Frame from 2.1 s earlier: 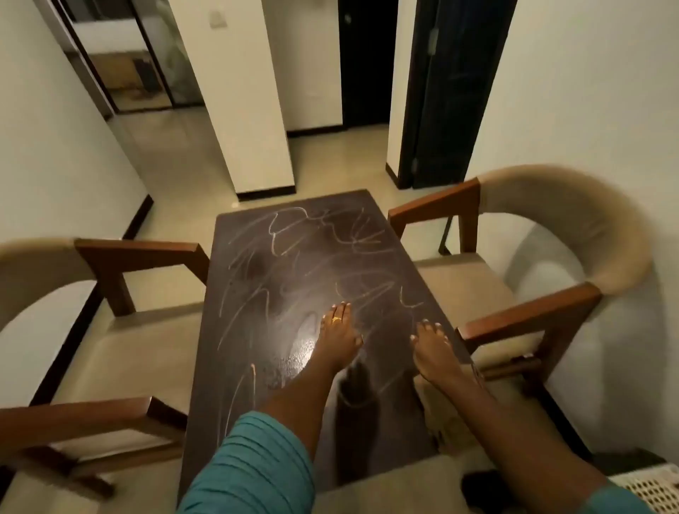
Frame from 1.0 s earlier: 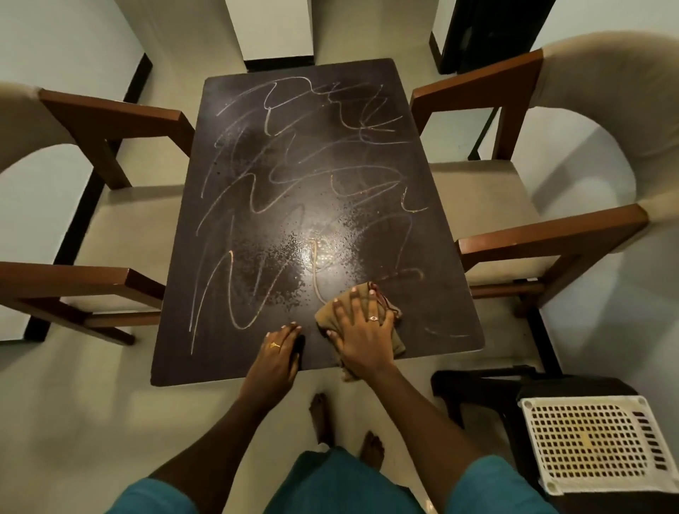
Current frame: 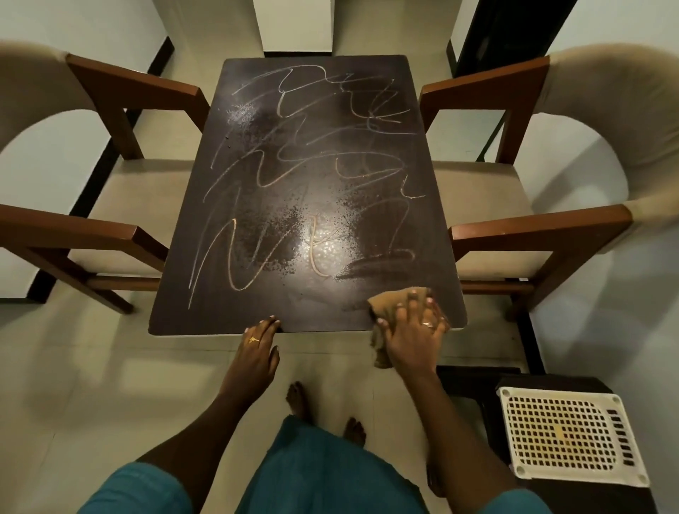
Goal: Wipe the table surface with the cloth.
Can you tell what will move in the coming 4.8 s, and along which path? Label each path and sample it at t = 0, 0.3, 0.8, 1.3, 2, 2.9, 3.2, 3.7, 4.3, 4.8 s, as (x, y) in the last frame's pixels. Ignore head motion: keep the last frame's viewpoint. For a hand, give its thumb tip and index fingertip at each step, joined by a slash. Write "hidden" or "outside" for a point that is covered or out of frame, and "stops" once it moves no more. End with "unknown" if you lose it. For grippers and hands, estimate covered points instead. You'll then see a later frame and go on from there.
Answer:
tan cloth with red trim: (405, 318) (439, 310) (273, 307) (391, 293) (189, 308) (175, 311) (205, 275) (279, 254) (201, 221) (185, 237)
left hand: (275, 351)/(276, 325) (256, 356)/(255, 330) (210, 357)/(194, 332) (195, 357)/(167, 339) (161, 361)/(144, 337) (157, 386)/(156, 372) (152, 338)/(154, 319) (154, 300)/(158, 299) (155, 282)/(162, 275) (157, 277)/(165, 265)
right hand: (384, 321)/(398, 316) (413, 298)/(431, 296) (251, 328)/(267, 324) (373, 294)/(393, 282) (162, 326)/(175, 310) (158, 338)/(156, 314) (188, 282)/(193, 257) (255, 254)/(275, 244) (183, 225)/(184, 206) (163, 243)/(172, 234)

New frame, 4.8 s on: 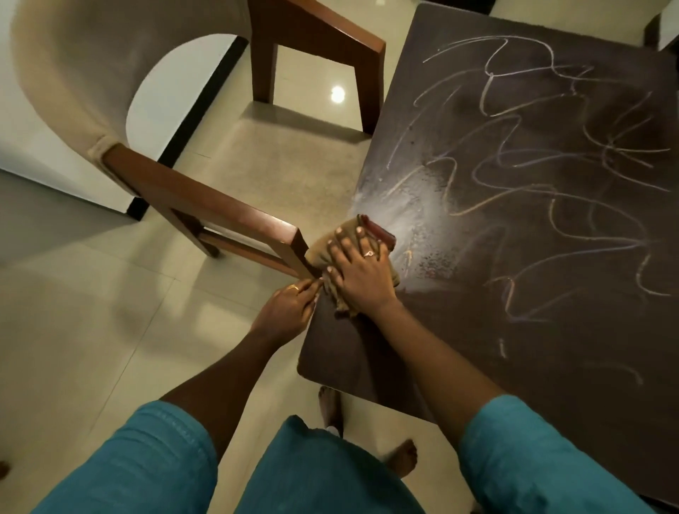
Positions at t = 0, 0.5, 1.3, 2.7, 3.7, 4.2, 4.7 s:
tan cloth with red trim: (351, 261) (492, 282) (410, 300) (559, 381) (590, 391) (562, 363) (657, 348)
left hand: (313, 302)/(318, 283) (319, 304)/(323, 279) (316, 309)/(321, 282) (372, 341)/(374, 316) (443, 334)/(441, 308) (483, 321)/(474, 298) (500, 304)/(486, 282)
right hand: (331, 267)/(332, 246) (473, 271)/(495, 258) (392, 298)/(405, 279) (536, 371)/(560, 349) (565, 383)/(585, 357) (534, 355)/(548, 331) (637, 341)/(641, 316)

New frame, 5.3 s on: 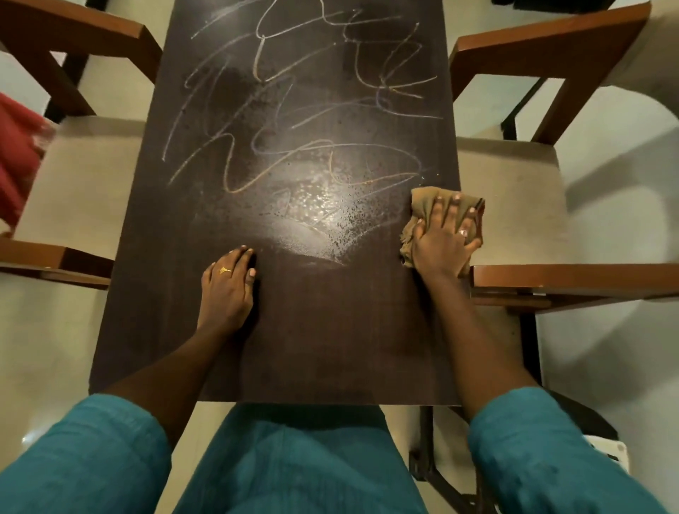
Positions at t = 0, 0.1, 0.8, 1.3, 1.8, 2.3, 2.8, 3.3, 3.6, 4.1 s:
tan cloth with red trim: (443, 226) (442, 243) (247, 250) (402, 222) (277, 212) (170, 200) (295, 187) (155, 168) (226, 128) (154, 158)
left hand: (250, 270)/(249, 252) (246, 276)/(245, 256) (186, 262)/(188, 247) (158, 260)/(151, 240) (118, 264)/(111, 246) (116, 240)/(120, 225) (127, 213)/(126, 194) (132, 218)/(130, 196) (136, 215)/(131, 190) (146, 215)/(132, 172)
right hand: (421, 222)/(441, 200) (419, 240)/(440, 218) (219, 271)/(230, 242) (381, 220)/(406, 200) (242, 207)/(272, 194) (148, 215)/(160, 198) (272, 182)/(298, 167) (132, 179)/(138, 157) (202, 126)/(217, 108) (124, 164)/(134, 141)

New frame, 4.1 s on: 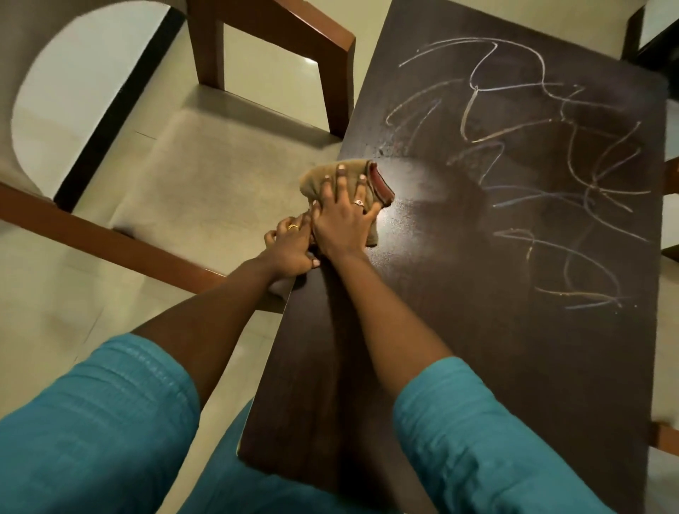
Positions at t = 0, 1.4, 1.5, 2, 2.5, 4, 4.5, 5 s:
tan cloth with red trim: (346, 201) (629, 309) (597, 300) (559, 289) (636, 296) (533, 206) (527, 191) (637, 213)
left hand: (318, 260)/(312, 207) (452, 263)/(432, 219) (451, 263)/(430, 220) (449, 264)/(429, 223) (451, 265)/(430, 221) (450, 263)/(430, 212) (452, 264)/(429, 201) (450, 266)/(439, 186)
right hand: (316, 201)/(327, 175) (607, 292)/(633, 287) (574, 284)/(597, 278) (537, 288)/(550, 264) (615, 278)/(646, 272) (508, 195)/(528, 174) (507, 189)/(518, 164) (616, 198)/(644, 188)

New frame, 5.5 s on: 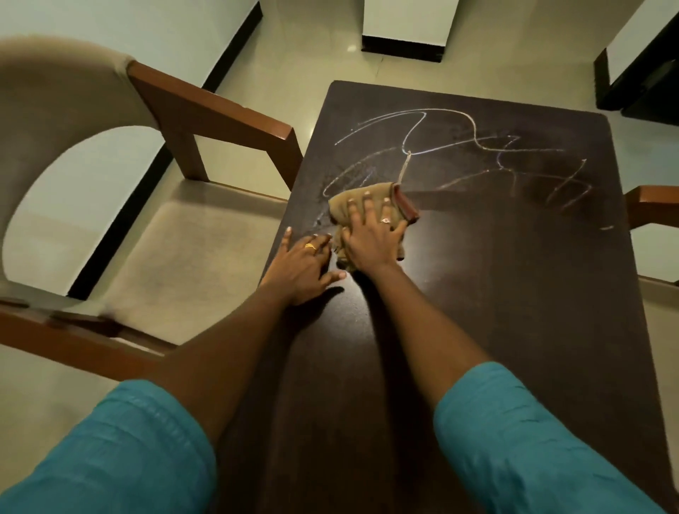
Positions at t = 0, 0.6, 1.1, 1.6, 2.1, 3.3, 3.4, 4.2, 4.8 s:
tan cloth with red trim: (371, 220) (427, 232) (288, 222) (427, 175) (351, 195) (331, 117) (324, 132) (471, 110) (336, 126)
left hand: (345, 268)/(332, 237) (251, 254)/(254, 238) (246, 235)/(248, 232) (285, 220)/(284, 196) (286, 224)/(288, 198) (304, 167)/(301, 146) (305, 167)/(301, 146) (305, 166)/(311, 148) (307, 166)/(311, 153)
right hand: (344, 225)/(352, 198) (398, 221)/(428, 211) (271, 232)/(272, 204) (409, 177)/(424, 156) (327, 198)/(338, 186) (318, 126)/(315, 109) (317, 142)/(312, 124) (448, 107)/(474, 96) (323, 137)/(324, 118)

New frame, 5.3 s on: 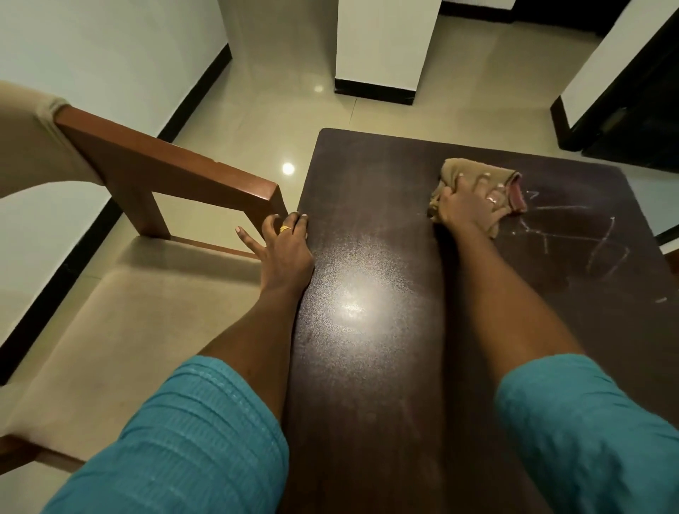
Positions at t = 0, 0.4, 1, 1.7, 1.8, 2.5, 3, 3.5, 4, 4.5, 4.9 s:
tan cloth with red trim: (477, 194) (362, 208) (601, 255) (581, 289) (650, 311) (596, 192) (598, 194) (542, 166) (544, 174) (623, 191) (505, 164)
left hand: (296, 236)/(302, 212) (307, 236)/(309, 214) (339, 233)/(325, 230) (455, 252)/(439, 237) (474, 253)/(458, 236) (473, 242)/(460, 225) (470, 241)/(455, 212) (468, 242)/(452, 211) (466, 242)/(445, 213) (467, 242)/(449, 213) (426, 219)/(397, 194)
right hand: (446, 185)/(461, 175) (345, 218)/(347, 211) (566, 244)/(587, 229) (556, 296)/(560, 265) (611, 309)/(630, 281) (566, 188)/(572, 169) (577, 195)/(586, 173) (513, 163)/(519, 148) (522, 176)/(523, 155) (602, 182)/(614, 166) (476, 158)/(482, 143)

